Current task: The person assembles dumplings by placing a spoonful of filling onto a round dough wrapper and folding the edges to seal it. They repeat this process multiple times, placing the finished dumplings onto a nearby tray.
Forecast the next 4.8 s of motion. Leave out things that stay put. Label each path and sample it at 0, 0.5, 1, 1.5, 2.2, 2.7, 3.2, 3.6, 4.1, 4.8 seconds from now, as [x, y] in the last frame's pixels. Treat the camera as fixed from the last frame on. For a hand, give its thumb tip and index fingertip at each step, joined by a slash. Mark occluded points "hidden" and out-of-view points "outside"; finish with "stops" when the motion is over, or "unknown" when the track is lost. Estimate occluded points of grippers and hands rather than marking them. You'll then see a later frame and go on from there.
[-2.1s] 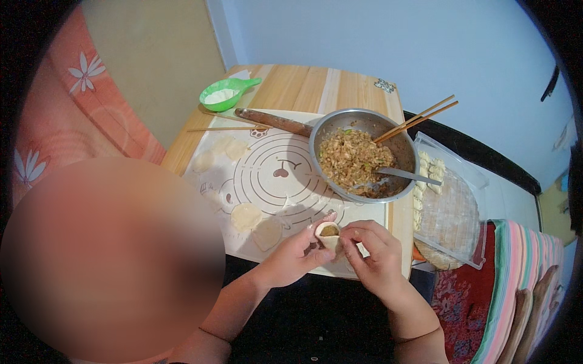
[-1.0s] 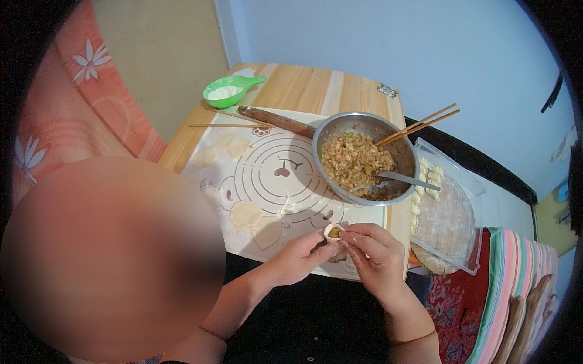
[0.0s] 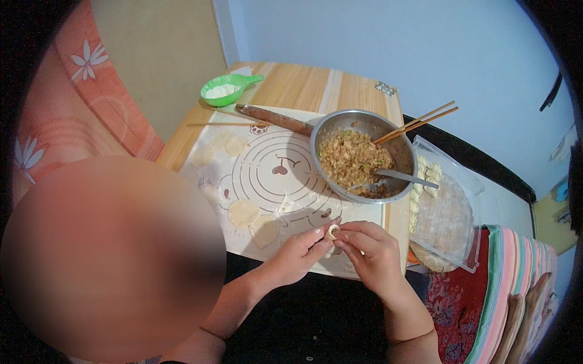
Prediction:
pleated dumpling: [333, 238] [334, 243] [334, 243] [330, 250] [322, 245] [267, 198] [309, 224] [324, 232] [329, 241] [319, 221]
left hand: [330, 243]/[337, 225] [328, 244]/[337, 232] [330, 241]/[336, 227] [329, 243]/[338, 235] [317, 235]/[327, 231] [251, 185]/[271, 180] [301, 213]/[316, 208] [321, 225]/[328, 218] [328, 231]/[334, 227] [313, 213]/[323, 202]
right hand: [340, 244]/[339, 231] [344, 243]/[345, 234] [346, 237]/[348, 222] [340, 240]/[340, 229] [337, 235]/[334, 218] [287, 221]/[281, 197] [352, 234]/[349, 216] [329, 222]/[330, 214] [331, 222]/[333, 218] [325, 230]/[329, 242]

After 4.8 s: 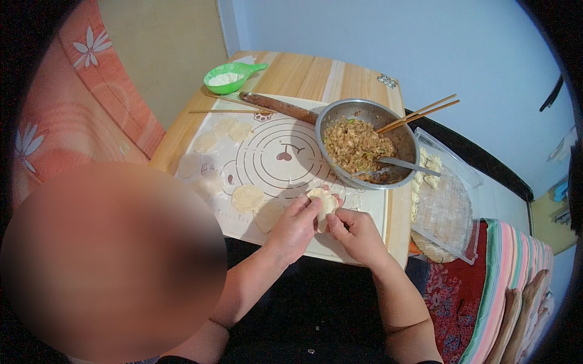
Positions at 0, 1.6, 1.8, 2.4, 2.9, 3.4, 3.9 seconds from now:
pleated dumpling: [323, 207] [334, 216] [337, 226] [339, 224] [337, 231] [337, 226] [335, 217]
left hand: [317, 198]/[327, 188] [323, 210]/[327, 194] [331, 218]/[334, 204] [329, 214]/[338, 202] [331, 220]/[336, 209] [333, 219]/[339, 205] [335, 220]/[337, 201]
right hand: [329, 215]/[333, 228] [349, 205]/[354, 202] [341, 213]/[340, 206] [343, 213]/[341, 197] [340, 216]/[339, 199] [344, 216]/[345, 193] [344, 215]/[348, 191]

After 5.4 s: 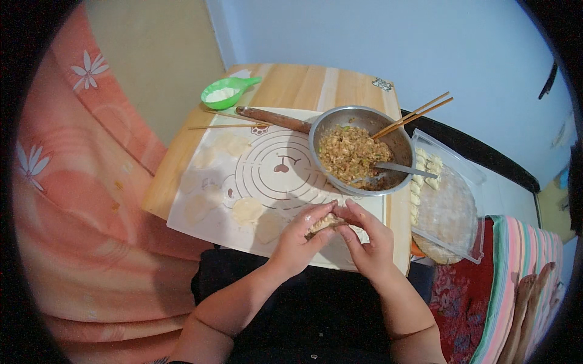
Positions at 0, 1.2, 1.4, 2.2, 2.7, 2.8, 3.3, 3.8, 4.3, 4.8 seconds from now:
pleated dumpling: [324, 223] [322, 229] [320, 229] [380, 215] hidden hidden hidden [431, 192] stops
round dough wrapper: [247, 211] [247, 211] [247, 211] [247, 211] [247, 211] [247, 211] [247, 211] [250, 209] [317, 217] [327, 215]
left hand: [331, 233]/[332, 206] [308, 207]/[335, 209] [302, 200]/[333, 208] [315, 204]/[335, 206] [308, 201]/[320, 196] [302, 199]/[317, 194] [244, 185]/[244, 178] [252, 206]/[247, 197] [308, 206]/[309, 201] [323, 207]/[322, 197]
right hand: [338, 227]/[345, 201] [341, 224]/[347, 199] [326, 241]/[329, 210] [378, 218]/[372, 211] [426, 194]/[427, 188] [426, 193]/[426, 188] [420, 216]/[421, 207] [315, 241]/[316, 229] [320, 212]/[316, 211] [330, 215]/[332, 205]

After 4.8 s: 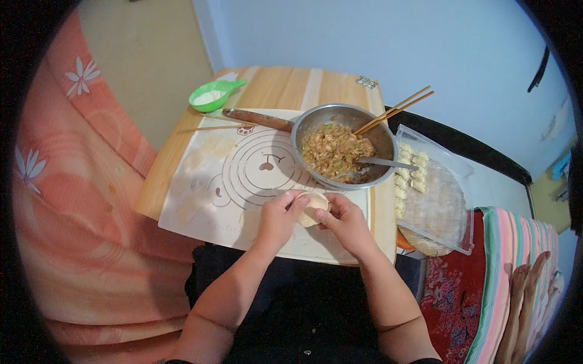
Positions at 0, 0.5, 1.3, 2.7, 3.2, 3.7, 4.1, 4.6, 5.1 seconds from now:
round dough wrapper: [312, 209] [314, 206] [314, 209] [294, 189] [312, 209] [292, 199] stops
flat metal filling spatula: [388, 163] [388, 163] [388, 163] [388, 163] [388, 163] [388, 163] [382, 152] [380, 155] [360, 155]
left hand: [308, 203]/[308, 193] [306, 210]/[307, 188] [305, 204]/[324, 198] [297, 196]/[299, 186] [288, 198]/[308, 195] [292, 189]/[305, 184] [285, 185]/[298, 181] stops
right hand: [315, 210]/[317, 200] [326, 204]/[324, 204] [318, 218]/[321, 198] [354, 192]/[336, 205] [322, 207]/[307, 208] [405, 180]/[405, 178] [405, 161]/[404, 146] [404, 160]/[404, 158] [374, 162]/[373, 159]

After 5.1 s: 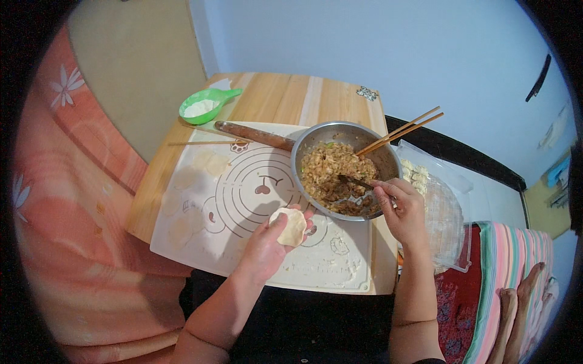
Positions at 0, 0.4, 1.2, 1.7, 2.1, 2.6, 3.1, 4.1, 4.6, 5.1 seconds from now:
round dough wrapper: [289, 227] [289, 227] [286, 228] [287, 225] [290, 226] [306, 224] [314, 228] [307, 248] [306, 245] [310, 248]
flat metal filling spatula: [366, 186] [356, 184] [369, 188] [359, 194] [357, 204] [368, 203] [360, 217] [351, 242] [390, 191] [395, 195]
left hand: [284, 213]/[298, 208] [284, 214]/[298, 208] [279, 214]/[294, 209] [273, 211]/[293, 206] [277, 214]/[295, 211] [288, 213]/[308, 209] [287, 210]/[317, 205] [275, 219]/[318, 228] [277, 218]/[317, 225] [288, 225]/[321, 229]
right hand: [379, 190]/[378, 186] [368, 194]/[366, 187] [382, 194]/[381, 192] [372, 197]/[369, 195] [372, 202]/[364, 202] [397, 194]/[385, 197] [404, 208]/[389, 210] [395, 233]/[387, 227] [435, 199]/[429, 195] [381, 237]/[387, 219]

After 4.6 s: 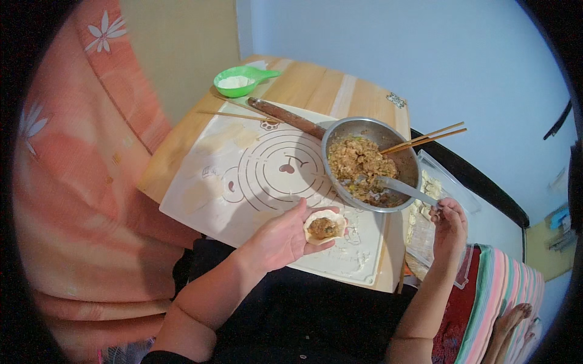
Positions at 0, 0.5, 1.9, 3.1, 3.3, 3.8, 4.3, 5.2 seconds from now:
round dough wrapper: [324, 227] [328, 230] [330, 242] [324, 235] [322, 238] stops
left hand: [301, 195]/[337, 210] [311, 203]/[340, 214] [334, 257]/[337, 227] [319, 247]/[326, 220] [319, 249]/[326, 221] [321, 253]/[327, 224] stops
right hand: [448, 206]/[443, 201] [396, 230]/[406, 212] [343, 241]/[349, 234] [343, 245]/[347, 236] [341, 250]/[342, 240] [346, 248]/[350, 237] [341, 252]/[344, 238] [342, 252]/[347, 238]

